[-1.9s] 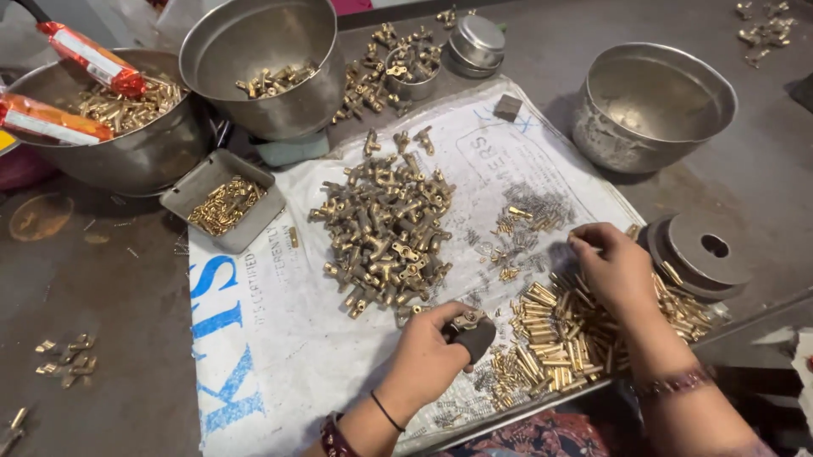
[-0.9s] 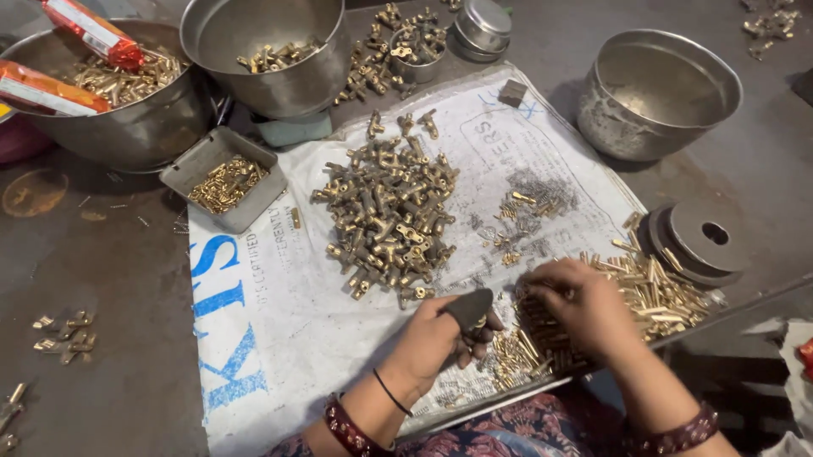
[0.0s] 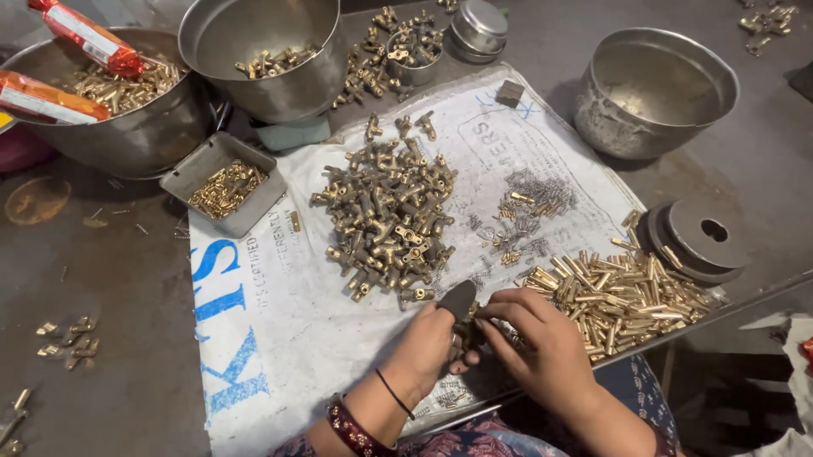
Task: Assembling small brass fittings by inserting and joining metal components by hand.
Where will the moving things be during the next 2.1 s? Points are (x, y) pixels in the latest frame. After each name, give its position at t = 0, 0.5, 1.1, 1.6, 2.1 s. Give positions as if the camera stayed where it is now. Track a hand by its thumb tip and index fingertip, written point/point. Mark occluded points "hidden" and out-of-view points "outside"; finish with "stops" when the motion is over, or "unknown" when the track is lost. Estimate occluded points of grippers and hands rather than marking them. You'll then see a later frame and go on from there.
bunch of brass T-fittings: (465, 330) (455, 325) (474, 321) (457, 299) (447, 291)
left hand: (459, 297)/(477, 317) (445, 293)/(457, 293) (451, 345)/(464, 320) (475, 311)/(467, 290) (466, 313)/(458, 284)
right hand: (487, 328)/(488, 310) (475, 335)/(479, 308) (544, 280)/(544, 265) (525, 286)/(520, 267) (503, 284)/(487, 265)

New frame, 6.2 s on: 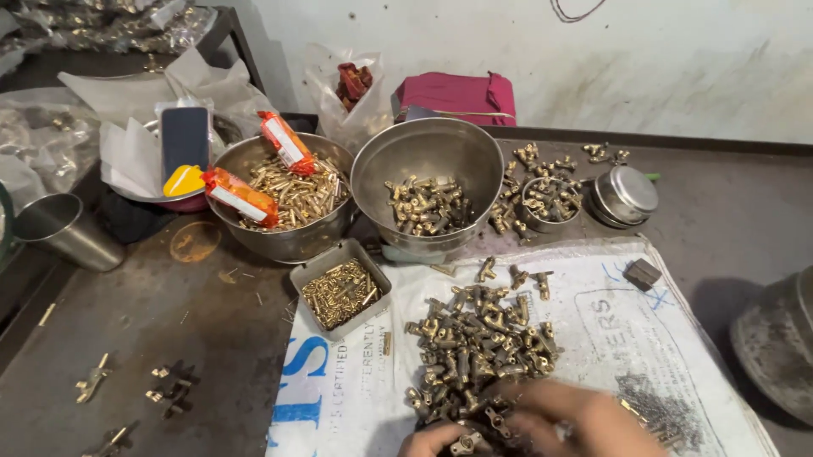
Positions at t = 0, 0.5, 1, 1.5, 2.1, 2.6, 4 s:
bunch of brass T-fittings: (467, 443) outside outside outside outside outside outside
left hand: (473, 453)/(478, 430) outside outside outside outside outside (534, 440)/outside
right hand: (548, 415)/(539, 384) (636, 414)/(639, 395) (606, 434)/(600, 412) (597, 432)/(605, 419) outside outside outside/(580, 449)

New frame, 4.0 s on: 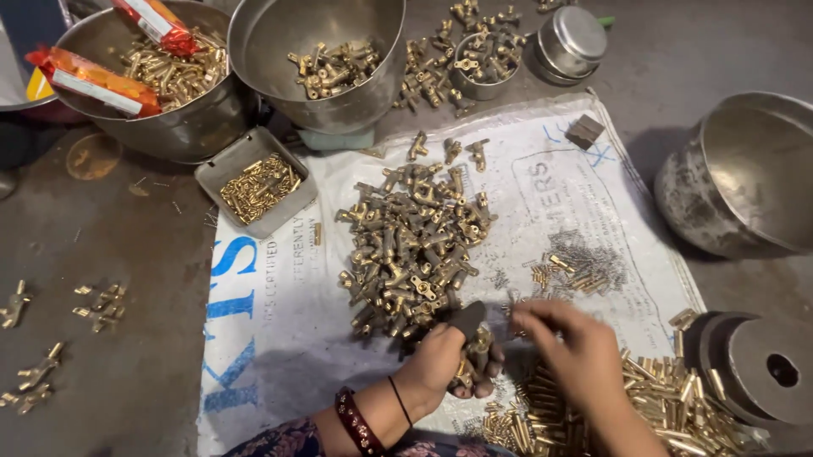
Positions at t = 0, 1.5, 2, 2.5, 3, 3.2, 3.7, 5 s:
bunch of brass T-fittings: (473, 358) (465, 345) (491, 364) (503, 379) (522, 364) (520, 368) (507, 355) (469, 381)
left hand: (474, 307)/(493, 351) (500, 360)/(495, 319) (501, 384)/(501, 369) (504, 399)/(510, 383) (519, 389)/(530, 373) (510, 391)/(522, 373) (510, 374)/(514, 376) (483, 340)/(494, 365)
right hand: (520, 322)/(520, 311) (519, 309)/(515, 300) (524, 276)/(528, 263) (514, 381)/(526, 377) (557, 292)/(556, 279) (568, 266)/(570, 256) (591, 295)/(601, 278) (504, 320)/(512, 309)

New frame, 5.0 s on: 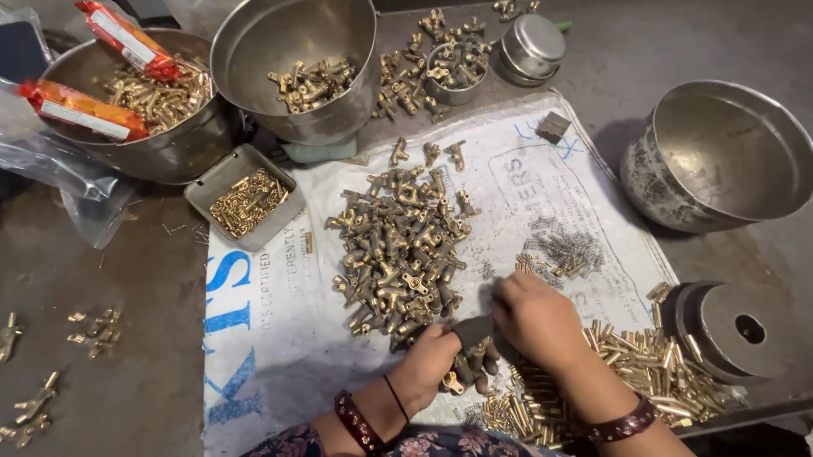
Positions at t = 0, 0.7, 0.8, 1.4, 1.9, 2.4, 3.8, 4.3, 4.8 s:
bunch of brass T-fittings: (465, 368) (461, 370) (463, 372) (448, 388) (30, 389) stops
second bunch of brass T-fittings: hidden hidden hidden hidden hidden (308, 287) (486, 366) (484, 358) (479, 361)
left hand: (477, 330)/(489, 352) (479, 321)/(491, 334) (477, 320)/(491, 333) (455, 363)/(469, 360) (290, 321)/(297, 289) (300, 319)/(318, 278) (483, 389)/(504, 373) (481, 383)/(500, 368) (483, 383)/(495, 374)
right hand: (495, 309)/(502, 297) (495, 356)/(500, 344) (497, 356)/(500, 344) (524, 370)/(523, 359) (539, 374)/(538, 358) (493, 295)/(480, 272) (581, 322)/(592, 309) (514, 348)/(503, 345) (496, 356)/(490, 352)

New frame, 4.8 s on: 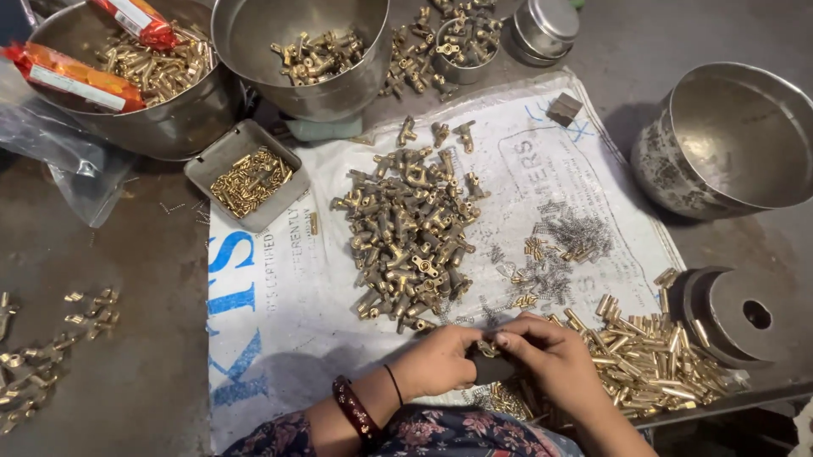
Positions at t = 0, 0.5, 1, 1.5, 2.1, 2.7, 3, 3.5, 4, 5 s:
second bunch of brass T-fittings: (486, 348) (476, 378) (477, 357) (466, 352) (475, 359) (475, 333) (489, 374) (494, 381) (485, 338) (487, 345)
left hand: (490, 370)/(502, 361) (496, 353)/(496, 375) (487, 330)/(494, 354) (468, 313)/(481, 337) (481, 326)/(495, 344) (492, 361)/(498, 330) (498, 393)/(516, 376) (494, 404)/(510, 387) (485, 368)/(501, 351) (496, 367)/(508, 346)
right hand: (504, 343)/(497, 338) (532, 331)/(531, 317) (513, 313)/(516, 301) (489, 349)/(493, 334) (495, 358)/(501, 346) (507, 312)/(502, 294) (501, 295)/(493, 280) (470, 312)/(476, 297) (527, 330)/(521, 307) (518, 341)/(519, 332)

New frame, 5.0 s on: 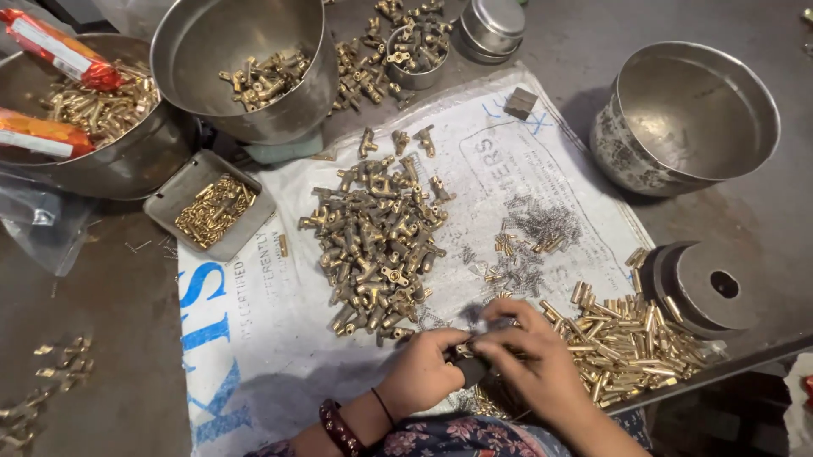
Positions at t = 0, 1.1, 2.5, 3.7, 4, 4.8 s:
second bunch of brass T-fittings: (462, 350) (468, 349) (445, 354) (448, 389) (430, 374) (473, 379)
left hand: (473, 371)/(483, 349) (474, 369)/(482, 349) (454, 313)/(466, 349) (478, 365)/(484, 381) (455, 336)/(474, 337) (475, 401)/(496, 387)
right hand: (491, 343)/(491, 334) (489, 336)/(480, 324) (489, 333)/(483, 317) (440, 302)/(437, 276) (470, 326)/(462, 304) (451, 301)/(438, 288)

